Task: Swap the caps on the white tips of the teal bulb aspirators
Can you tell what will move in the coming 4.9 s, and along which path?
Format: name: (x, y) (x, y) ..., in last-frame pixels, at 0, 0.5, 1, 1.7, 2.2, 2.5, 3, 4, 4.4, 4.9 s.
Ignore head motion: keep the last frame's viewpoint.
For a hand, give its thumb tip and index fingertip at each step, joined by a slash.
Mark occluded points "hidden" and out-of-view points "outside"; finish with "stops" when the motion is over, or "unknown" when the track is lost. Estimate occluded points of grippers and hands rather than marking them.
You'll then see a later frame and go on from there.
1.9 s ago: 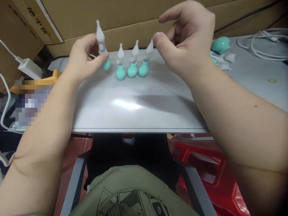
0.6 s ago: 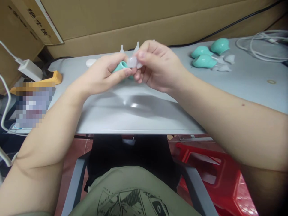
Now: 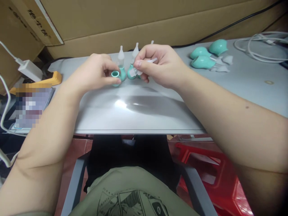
white pointed aspirator tip: (149, 61) (143, 63) (136, 65) (133, 63) (125, 80) (122, 88) (117, 99) stops
clear plastic connector tube: (134, 71) (128, 77) (123, 68) (121, 65) (117, 53) (119, 57) (123, 68) (125, 74) (124, 74) (123, 77)
small white valve cap: (132, 73) (132, 78) hidden hidden hidden hidden (126, 68) (128, 70) (128, 69) (127, 74)
left hand: (121, 83)/(118, 79) (122, 73)/(116, 68) (135, 75)/(129, 73) (132, 69)/(120, 71) (129, 60)/(122, 47) (133, 63)/(116, 56) (133, 71)/(119, 66) (136, 76)/(122, 73) (126, 73)/(123, 73) (135, 81)/(121, 77)
right hand: (127, 65)/(138, 66) (126, 70)/(133, 71) (121, 69)/(133, 65) (114, 66)/(137, 64) (114, 99)/(114, 102) (114, 100)/(110, 99) (119, 67)/(129, 72) (118, 70)/(132, 71) (122, 71)/(133, 71) (118, 77)/(131, 75)

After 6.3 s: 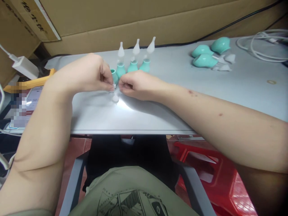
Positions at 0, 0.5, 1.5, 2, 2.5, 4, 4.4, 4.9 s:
white pointed aspirator tip: (116, 99) (116, 99) (122, 68) (123, 66) (127, 67) (128, 63) (126, 62) (126, 62)
left hand: (111, 89)/(109, 90) (106, 87)/(107, 88) (117, 68)/(118, 69) (127, 74)/(124, 70) (126, 71)/(120, 75) (135, 72)/(120, 70) (154, 87)/(144, 78) (124, 67)/(117, 72)
right hand: (126, 90)/(126, 92) (128, 87)/(125, 90) (119, 65)/(123, 71) (119, 67)/(125, 64) (121, 65)/(131, 65) (120, 55)/(129, 62) (120, 55)/(127, 62) (121, 60)/(126, 62)

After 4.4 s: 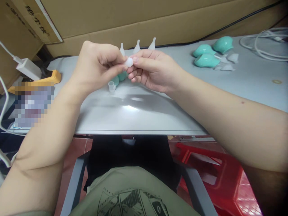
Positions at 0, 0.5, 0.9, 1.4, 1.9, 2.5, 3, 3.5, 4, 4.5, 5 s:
white pointed aspirator tip: (129, 62) (128, 63) (129, 62) (119, 76) (110, 97) stops
teal aspirator bulb: (122, 76) (122, 76) (122, 76) (122, 76) (122, 76) (122, 76) (122, 76) (123, 69) (127, 60) (129, 58) (132, 56)
white pointed aspirator tip: (122, 50) (122, 50) (122, 50) (122, 50) (122, 50) (122, 50) (122, 50) (122, 47) (147, 47) (159, 48) (170, 45)
clear plastic connector tube: (122, 61) (122, 61) (122, 61) (122, 61) (122, 61) (122, 61) (122, 61) (122, 58) (127, 57) (133, 56) (143, 54)
left hand: (157, 87)/(147, 78) (127, 67)/(119, 73) (129, 66)/(124, 75) (120, 81)/(122, 80) (105, 97)/(108, 99) (124, 77)/(105, 77) (125, 67)/(122, 52) (126, 59)/(122, 57) (126, 62)/(148, 40) (139, 65)/(139, 54) (148, 56)/(141, 56)
right hand: (122, 55)/(130, 62) (123, 61)/(128, 62) (125, 61)/(131, 61) (126, 76)/(131, 73) (124, 97)/(121, 101) (128, 83)/(125, 87) (131, 64)/(129, 69) (132, 69)/(133, 70) (120, 56)/(143, 51) (126, 52)/(148, 51) (133, 46)/(154, 47)

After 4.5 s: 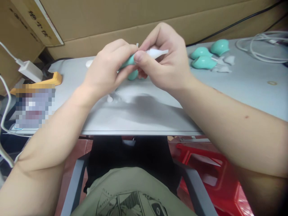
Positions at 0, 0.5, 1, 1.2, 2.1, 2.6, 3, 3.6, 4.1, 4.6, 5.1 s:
teal aspirator bulb: (129, 61) (131, 60) (116, 59) (126, 63) (127, 80) stops
white pointed aspirator tip: (156, 53) (166, 52) (172, 38) (176, 39) (150, 59) (148, 56) (141, 63) (139, 63) (129, 98) stops
clear plastic connector tube: (133, 59) (141, 59) (158, 41) (152, 49) (135, 71) (133, 65) (128, 66) (123, 58) (123, 61) (125, 63) (129, 65)
small white valve cap: hidden hidden hidden (147, 50) (133, 74) hidden hidden hidden hidden (130, 64) (133, 60)
left hand: (138, 68)/(139, 57) (147, 60)/(140, 59) (124, 70)/(134, 52) (130, 70)/(135, 53) (125, 79)/(128, 76) (137, 80)/(134, 66) (141, 66)/(131, 71) (129, 62)/(123, 63) (139, 66)/(127, 60) (141, 80)/(123, 65) (146, 68)/(128, 63)
right hand: (126, 57)/(146, 55) (132, 51)/(152, 51) (151, 23)/(170, 30) (141, 35)/(159, 42) (124, 71)/(135, 67) (129, 60)/(140, 59) (122, 69)/(141, 64) (122, 72)/(140, 67) (129, 105)/(127, 101) (122, 68)/(136, 68) (123, 63)/(138, 67)

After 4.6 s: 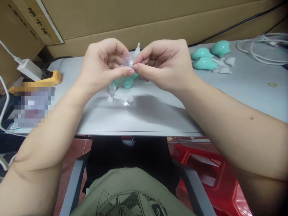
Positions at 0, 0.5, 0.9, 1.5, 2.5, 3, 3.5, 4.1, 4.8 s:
clear plastic connector tube: (126, 62) (131, 64) (130, 64) (131, 66) (131, 66) (131, 67) stops
left hand: (143, 80)/(125, 64) (148, 68)/(129, 62) (151, 67)/(128, 67) (136, 75)/(135, 70) (146, 70)/(128, 69) (135, 70)/(132, 68) (136, 69)/(133, 69) (147, 69)/(131, 70) (148, 70)/(130, 68)
right hand: (123, 68)/(138, 68) (124, 62)/(140, 67) (124, 61)/(139, 67) (124, 65)/(138, 68) (130, 66)/(141, 69) (128, 65)/(139, 67) (128, 66)/(140, 66) (129, 68)/(142, 68) (129, 69)/(143, 69)

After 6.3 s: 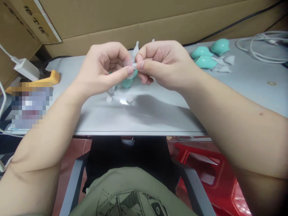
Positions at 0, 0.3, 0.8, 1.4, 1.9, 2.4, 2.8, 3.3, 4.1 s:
white pointed aspirator tip: (130, 99) (130, 99) (130, 99) (130, 99) (130, 99) (130, 99) (131, 98) (133, 61) (135, 69)
clear plastic connector tube: (130, 70) (131, 72) (129, 70) (128, 88) stops
small white valve cap: (135, 65) (136, 67) (145, 58) hidden hidden hidden hidden hidden hidden
left hand: (145, 70)/(126, 72) (142, 74)/(126, 74) (136, 72)/(127, 71) (127, 87)/(127, 90) (125, 90)/(126, 92) (131, 91)/(131, 91) (127, 95)/(127, 101) (140, 58)/(123, 64) (139, 73)/(130, 75)
right hand: (127, 70)/(139, 70) (135, 70)/(140, 68) (142, 62)/(146, 58) (138, 93)/(140, 93) (141, 89)/(140, 88) (138, 84)/(140, 86) (138, 83)/(139, 84) (130, 69)/(130, 57) (129, 67)/(137, 62)

